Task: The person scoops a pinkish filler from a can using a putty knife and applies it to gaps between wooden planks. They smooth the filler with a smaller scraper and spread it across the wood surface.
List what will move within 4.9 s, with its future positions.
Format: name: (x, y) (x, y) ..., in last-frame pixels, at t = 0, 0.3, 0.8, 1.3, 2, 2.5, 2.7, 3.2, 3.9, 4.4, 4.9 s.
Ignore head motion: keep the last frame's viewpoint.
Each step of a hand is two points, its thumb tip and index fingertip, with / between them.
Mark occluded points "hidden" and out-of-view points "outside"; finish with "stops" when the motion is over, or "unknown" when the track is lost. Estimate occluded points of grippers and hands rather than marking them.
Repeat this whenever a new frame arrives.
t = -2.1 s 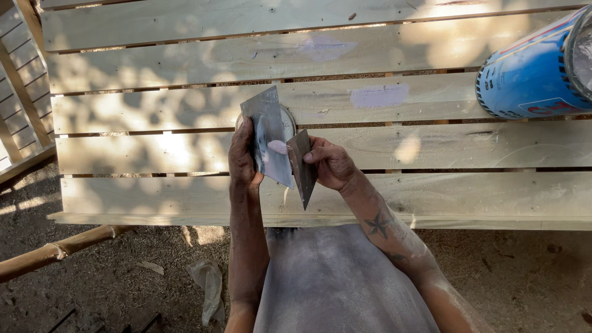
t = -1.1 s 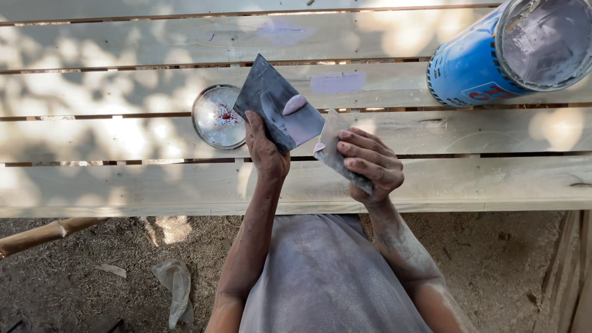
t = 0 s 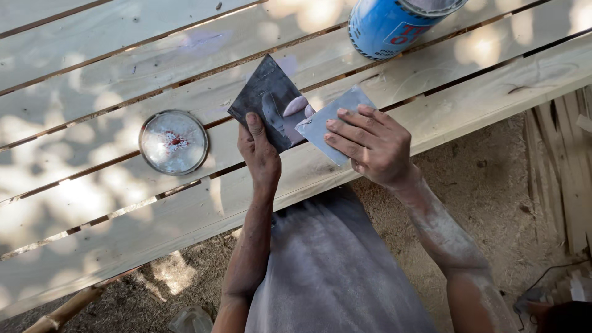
large metal scraper plate: (270, 104) (298, 103) (276, 105) (281, 108) (280, 106) (279, 108) (278, 107) (276, 110) (308, 92) (289, 84) (274, 102)
small metal scraper: (339, 126) (348, 128) (362, 89) (370, 102) (355, 108) (352, 106) (361, 97) (363, 103) (354, 97) (353, 132) (364, 99)
left hand: (249, 117)/(267, 108) (281, 112)/(293, 107) (256, 119)/(258, 104) (260, 118)/(265, 107) (259, 117)/(267, 105) (259, 120)/(268, 110) (257, 120)/(267, 110) (254, 122)/(264, 113) (297, 101)/(307, 106) (274, 98)/(288, 100) (257, 114)/(261, 101)
right hand: (346, 145)/(330, 139) (356, 136)/(341, 134) (368, 90)/(359, 87) (373, 114)/(361, 107) (356, 110)/(349, 109) (354, 117)/(344, 112) (363, 105)/(354, 103) (365, 111)/(356, 107) (357, 109)/(347, 105) (357, 129)/(350, 131) (362, 107)/(352, 103)

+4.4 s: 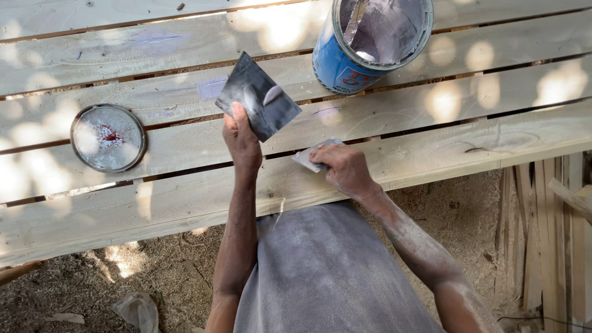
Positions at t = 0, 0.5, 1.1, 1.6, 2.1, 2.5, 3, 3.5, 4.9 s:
large metal scraper plate: (256, 97) (239, 112) (234, 129) (227, 128) (232, 126) (232, 127) (229, 119) (247, 122) (259, 103)
small metal scraper: (317, 154) (339, 122) (334, 117) (328, 120) (332, 129) (311, 123) (273, 152) (302, 135) (313, 165)
left hand: (237, 109)/(254, 112) (217, 121)/(228, 107) (212, 134)/(223, 123) (204, 130)/(216, 121) (210, 130)/(222, 123) (206, 130)/(217, 118) (207, 132)/(224, 113) (218, 132)/(230, 112) (233, 118)/(249, 107)
right hand: (322, 153)/(314, 154) (336, 129)/(326, 123) (322, 117)/(323, 111) (330, 121)/(326, 114) (330, 135)/(326, 131) (297, 119)/(300, 119) (264, 179)/(272, 168) (295, 144)/(299, 145) (327, 164)/(317, 163)

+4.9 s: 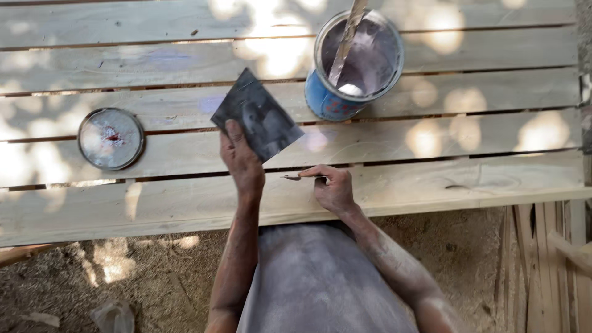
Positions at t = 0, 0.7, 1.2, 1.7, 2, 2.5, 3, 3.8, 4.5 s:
large metal scraper plate: (256, 116) (295, 159) (303, 168) (317, 155) (289, 156) (298, 118) (305, 90) (253, 49) (253, 14)
small metal scraper: (303, 177) (367, 180) (355, 182) (392, 140) (352, 151) (307, 106) (392, 115) (266, 44) (290, 23)
blue filler can with stir stick: (354, 65) (354, 65) (354, 65) (354, 65) (354, 65) (369, 57) (465, 71) (385, 14) (385, 14)
left hand: (232, 126)/(248, 119) (274, 174)/(281, 153) (281, 185)/(286, 163) (290, 180)/(292, 151) (266, 179)/(261, 153) (304, 94)/(306, 88) (287, 82)/(297, 77) (237, 44)/(252, 46) (243, 14)/(253, 21)
right hand: (317, 177)/(307, 175) (374, 182)/(371, 185) (349, 192)/(353, 190) (401, 142)/(393, 139) (366, 152)/(349, 146) (316, 116)/(314, 105) (393, 123)/(396, 126) (279, 41)/(269, 40) (305, 24)/(295, 17)

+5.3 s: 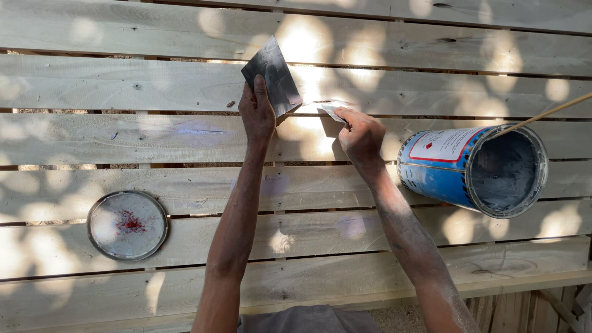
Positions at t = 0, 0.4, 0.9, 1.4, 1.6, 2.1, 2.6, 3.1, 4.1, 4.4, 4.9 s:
large metal scraper plate: (272, 78) (293, 60) (257, 44) (228, 104) (230, 122) (224, 153) (223, 171) (235, 168) (274, 172) (266, 162) (258, 156)
small metal scraper: (335, 114) (327, 89) (329, 102) (339, 111) (340, 116) (306, 91) (339, 91) (368, 99) (332, 173) (346, 170) (334, 186)
left hand: (259, 79)/(270, 82) (281, 58)/(290, 58) (239, 48)/(252, 44) (204, 113)/(213, 98) (204, 130)/(216, 118) (200, 163)/(210, 147) (199, 179)/(208, 165) (209, 176)/(220, 160) (245, 185)/(259, 161) (237, 170)/(254, 156) (238, 166)/(251, 154)
right hand: (351, 120)/(338, 109) (348, 102)/(334, 84) (346, 111)/(333, 101) (339, 125)/(328, 109) (341, 125)/(330, 113) (308, 88)/(304, 85) (335, 105)/(335, 106) (382, 105)/(373, 97) (331, 184)/(330, 188) (349, 172)/(338, 168) (346, 175)/(341, 167)

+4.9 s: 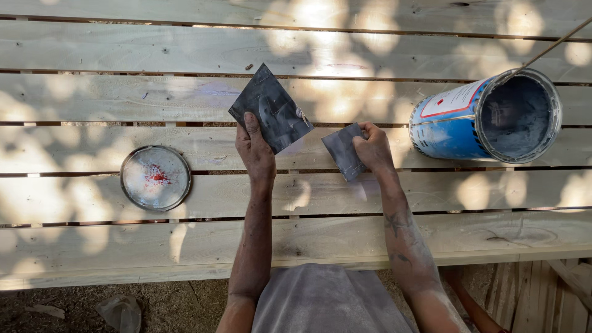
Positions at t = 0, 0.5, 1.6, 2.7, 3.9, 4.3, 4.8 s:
large metal scraper plate: (269, 109) (279, 117) (262, 118) (274, 122) (240, 90) (247, 111) (245, 123)
small metal scraper: (347, 151) (329, 146) (345, 148) (353, 132) (344, 60) (333, 69) (350, 56)
left hand: (249, 117)/(263, 108) (261, 127)/(274, 122) (239, 126)/(251, 116) (250, 123)/(264, 116) (215, 96)/(228, 87) (221, 118)/(232, 108) (220, 127)/(232, 119)
right hand: (359, 137)/(354, 129) (312, 140)/(320, 135) outside (347, 132)/(354, 126) (352, 66)/(344, 57) (343, 83)/(331, 70) (368, 64)/(361, 54)

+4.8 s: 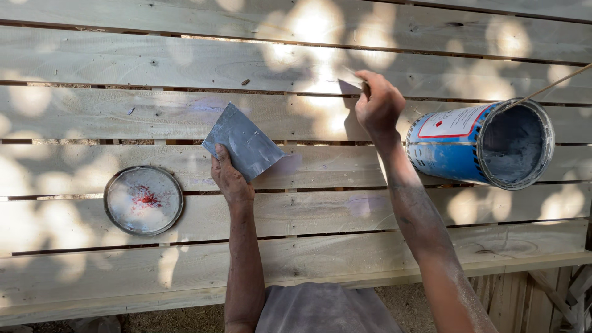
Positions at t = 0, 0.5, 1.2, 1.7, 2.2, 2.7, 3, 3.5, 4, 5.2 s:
large metal scraper plate: (241, 142) (234, 151) (243, 149) (250, 178) (271, 168) (233, 140) (224, 161) (222, 162) (227, 166) (239, 166)
small metal scraper: (351, 80) (344, 82) (310, 148) (307, 214) (338, 180) (363, 121) (362, 87) (369, 102) (375, 81) (293, 208)
left hand: (216, 148)/(227, 137) (207, 156)/(220, 143) (213, 162)/(223, 145) (220, 196)/(235, 174) (245, 175)/(265, 161) (208, 154)/(225, 140) (196, 170)/(211, 156) (197, 171)/(214, 161) (200, 173)/(219, 166) (213, 184)/(225, 161)
right hand: (367, 87)/(361, 77) (346, 82)/(350, 78) (312, 152)/(310, 141) (314, 219)/(306, 221) (337, 179)/(332, 182) (371, 126)/(356, 119) (374, 92)/(361, 81) (362, 118)/(358, 95) (384, 96)/(377, 81) (302, 210)/(299, 210)

